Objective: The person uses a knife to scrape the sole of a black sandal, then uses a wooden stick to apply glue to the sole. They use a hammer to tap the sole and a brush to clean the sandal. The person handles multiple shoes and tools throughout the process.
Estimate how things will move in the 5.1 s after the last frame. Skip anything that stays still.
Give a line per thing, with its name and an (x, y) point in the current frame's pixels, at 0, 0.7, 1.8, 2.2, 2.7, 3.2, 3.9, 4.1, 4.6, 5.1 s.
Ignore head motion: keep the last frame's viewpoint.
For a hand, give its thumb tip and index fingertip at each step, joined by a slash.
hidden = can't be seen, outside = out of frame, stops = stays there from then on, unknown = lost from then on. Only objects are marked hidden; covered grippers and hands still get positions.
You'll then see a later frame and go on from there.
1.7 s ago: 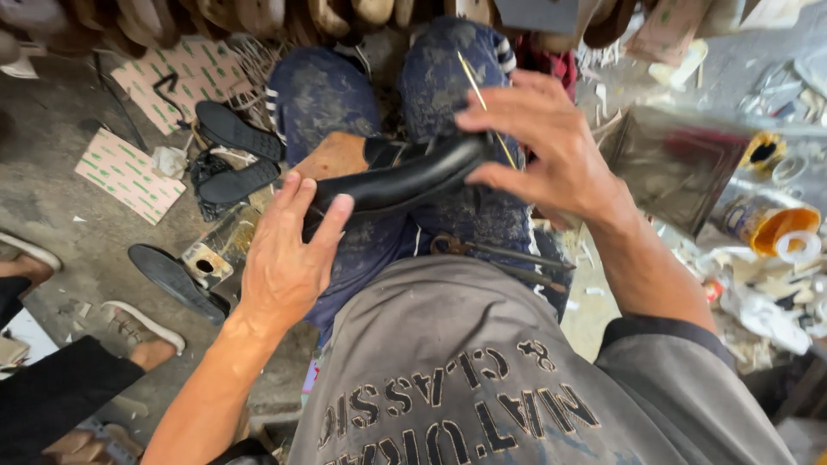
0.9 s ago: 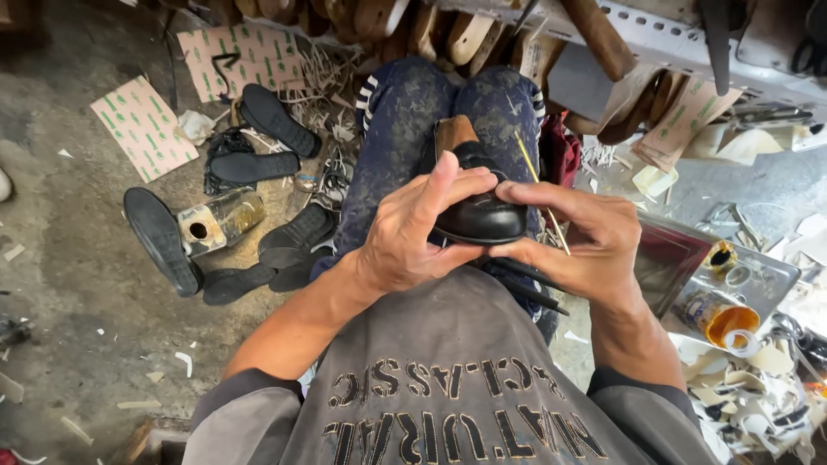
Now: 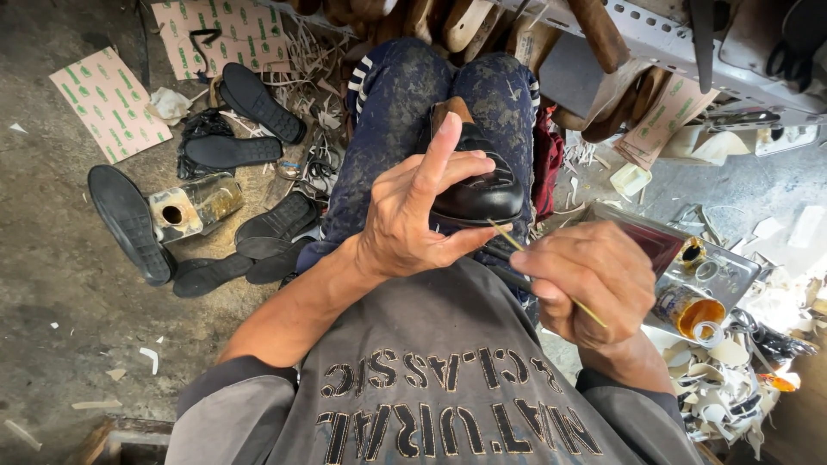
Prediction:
black sandal on wooden last: (470, 168) (448, 158) (417, 157) (380, 161) (406, 149) (425, 144) stops
thin wooden stick: (548, 274) (532, 246) (495, 206) (439, 127) (443, 125) (432, 200) (474, 173) (483, 174) (489, 174) (522, 160)
black rubber sole: (473, 222) (439, 209) (424, 194) (388, 192) (418, 180) (438, 169) (434, 166) (433, 166) (434, 170) (436, 174)
left hand: (508, 222)/(453, 135) (469, 213)/(389, 117) (391, 218)/(364, 172) (321, 211)/(306, 174) (337, 216)/(401, 196) (356, 210)/(409, 184) (339, 196)/(409, 179) (340, 195)/(409, 178) (343, 210)/(405, 189) (341, 218)/(402, 193)
right hand: (547, 292)/(523, 260) (551, 256)/(515, 238) (503, 210)/(468, 201) (421, 181)/(423, 121) (431, 171)/(425, 121) (436, 198)/(415, 197) (470, 169)/(456, 171) (487, 169)/(471, 170) (495, 171)/(476, 169) (531, 151)/(505, 161)

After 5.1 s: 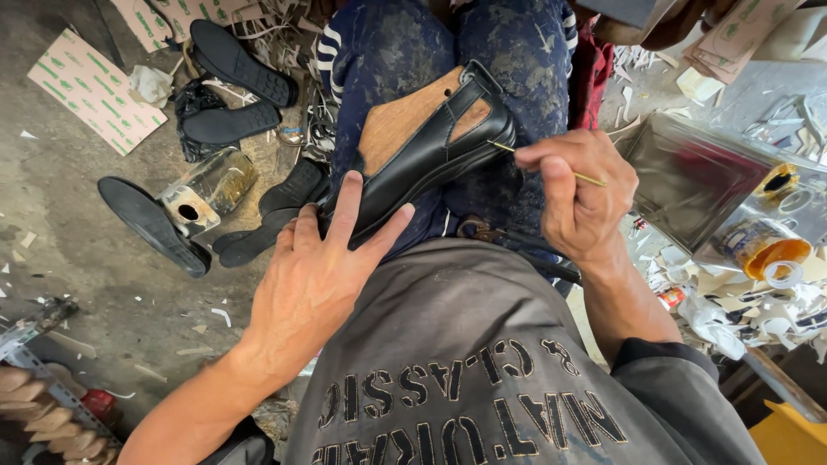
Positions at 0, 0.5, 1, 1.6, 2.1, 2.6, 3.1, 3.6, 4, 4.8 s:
black sandal on wooden last: (420, 142) (422, 147) (426, 143) (422, 197) (492, 199) (541, 284) (572, 278) (547, 264) (544, 233) (457, 135)
thin wooden stick: (547, 163) (576, 132) (584, 104) hidden hidden hidden hidden hidden hidden hidden
metal pincers: (510, 245) (510, 245) (510, 245) (510, 245) (567, 275) (544, 282) (569, 268) (564, 255) (530, 233) (517, 246)
black rubber sole: (439, 176) (441, 177) (444, 176) (443, 235) (527, 264) (566, 362) (598, 362) (575, 339) (570, 295) (486, 185)
left hand: (336, 246)/(401, 208) (313, 251)/(405, 203) (304, 244)/(400, 206) (408, 272)/(356, 158) (435, 262)/(497, 86) (532, 352)/(575, 189) (574, 357)/(615, 192) (548, 325)/(586, 178) (526, 301)/(561, 146) (398, 221)/(408, 48)
right hand: (558, 157)/(525, 159) (595, 119)/(548, 136) (609, 93)/(562, 100) outside/(718, 10) (554, 305)/(567, 306) (540, 322)/(535, 314) (567, 302)/(554, 304) (560, 297)/(576, 301) (543, 290)/(556, 297) outside

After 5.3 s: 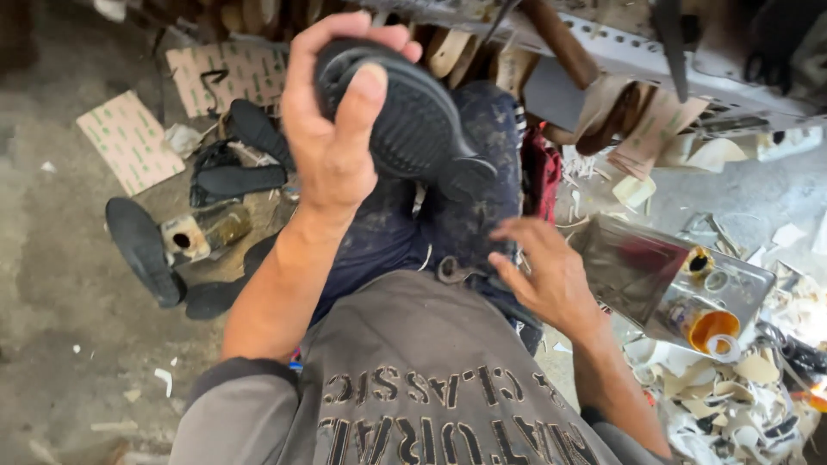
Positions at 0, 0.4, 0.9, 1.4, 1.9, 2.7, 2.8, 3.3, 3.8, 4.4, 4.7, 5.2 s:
black sandal on wooden last: (362, 71) (419, 147) (404, 146) (419, 141) (422, 137) (432, 99) (430, 101) (415, 165) (425, 167) (427, 164) (427, 162) (433, 154)
black rubber sole: (416, 129) (479, 181) (284, 168) (290, 323) (299, 184) (261, 124) stops
wooden-handled hammer: (545, 28) (545, 28) (545, 28) (545, 28) (545, 28) (545, 28) (545, 28) (570, 27) (607, 160) (592, 175) (584, 154) (595, 134)
left hand: (380, 73)/(369, 29) (449, 140)/(354, 71) (293, 200)/(298, 187) (287, 326)/(294, 327) (298, 194)/(293, 196) (465, 144)/(406, 85) (459, 145)/(405, 85) (423, 191)/(455, 128) (522, 169)/(485, 132) (507, 169)/(485, 134) (510, 157)/(485, 138) (516, 154)/(490, 135)
right hand: (491, 260)/(499, 233) (527, 244)/(506, 193) (449, 217)/(435, 199) (460, 168)/(458, 156) (458, 171)/(461, 156) (556, 103)/(550, 88) (577, 70)/(582, 47) (576, 49)/(585, 19) (572, 169)/(569, 188) (555, 175)/(566, 172) (572, 159)/(569, 165) (581, 141)/(583, 164)

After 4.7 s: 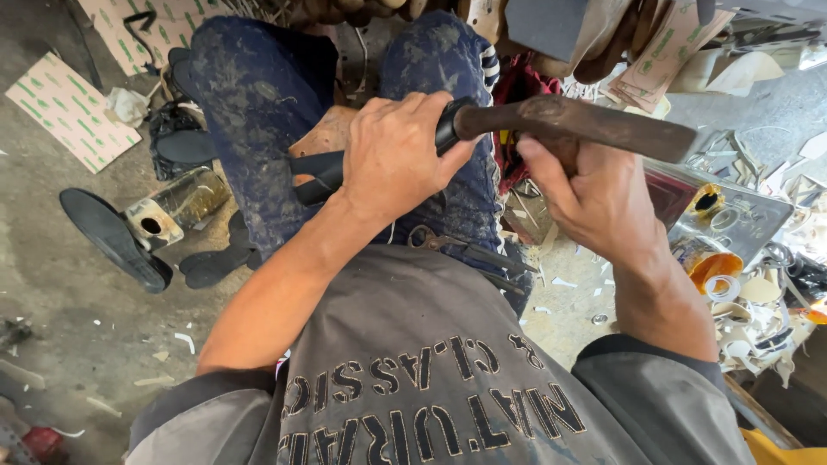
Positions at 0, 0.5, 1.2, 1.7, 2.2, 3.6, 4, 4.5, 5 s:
black sandal on wooden last: (375, 149) (378, 141) (401, 194) (378, 192) (364, 190) (292, 195) (277, 183) (238, 218) (283, 204)
wooden-handled hammer: (562, 127) (577, 99) (596, 126) (500, 238) (523, 196) (387, 172) (395, 181) (478, 121) outside
left hand: (473, 133)/(442, 109) (479, 131)/(448, 106) (444, 232)/(441, 166) (431, 226)/(421, 174) (405, 223)/(395, 174) (247, 222)/(287, 171) (244, 222)/(287, 171) (187, 308)/(232, 233) (200, 173)/(286, 138)
right hand: (545, 139)/(544, 141) (558, 112)/(561, 140) (560, 139)/(553, 196) (485, 260)/(496, 255) (489, 220)/(495, 186) (355, 202)/(363, 164) (364, 202)/(365, 172) (449, 140)/(450, 161) outside

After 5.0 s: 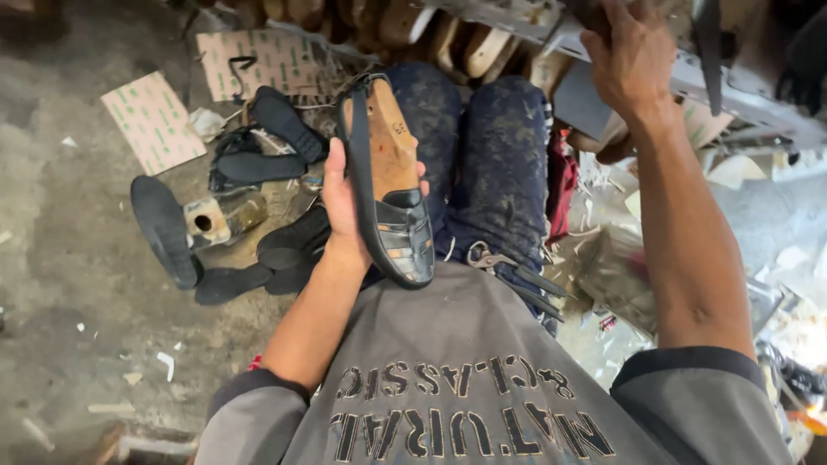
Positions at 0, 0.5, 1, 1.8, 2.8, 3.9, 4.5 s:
black sandal on wooden last: (388, 181) (370, 179) (380, 181) (430, 184) (448, 203) outside outside
wooden-handled hammer: (597, 15) (606, 31) stops
left hand: (335, 140)/(404, 130) (308, 145)/(380, 109) (324, 152)/(392, 127) (439, 215)/(403, 152) (475, 236)/(493, 211) (432, 170)/(412, 119) (437, 163)/(421, 115)
right hand: (586, 33)/(602, 2) (568, 108)/(581, 78) (567, 189)/(572, 170) (552, 189)/(555, 169) (572, 216)/(539, 179) outside outside

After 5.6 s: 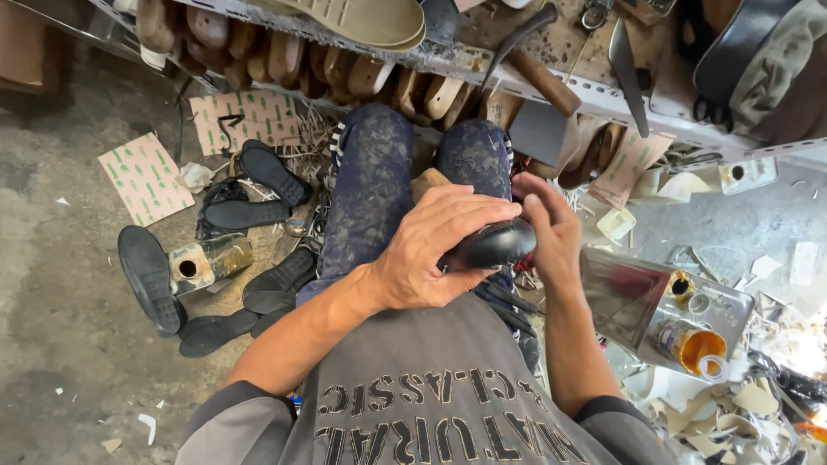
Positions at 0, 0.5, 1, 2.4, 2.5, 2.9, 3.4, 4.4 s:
wooden-handled hammer: (532, 71) (532, 71) hidden (550, 114) (573, 112) (528, 197) (508, 199) (518, 188)
black sandal on wooden last: (476, 230) (433, 201) (437, 187) (422, 196) (421, 199) (418, 203) (408, 203) (410, 203)
left hand: (506, 269)/(512, 211) (478, 220)/(484, 179) (497, 201)/(485, 175) (483, 204)/(473, 180) (484, 202)/(472, 179) (489, 204)/(474, 185) (485, 203)/(471, 184) (482, 203)/(472, 188)
right hand: (530, 195)/(525, 174) (607, 89)/(628, 68) (561, 120)/(566, 103) (544, 103)/(539, 100) (542, 129)/(548, 132) (519, 213)/(526, 195) (523, 197)/(518, 185) (516, 194)/(514, 192)

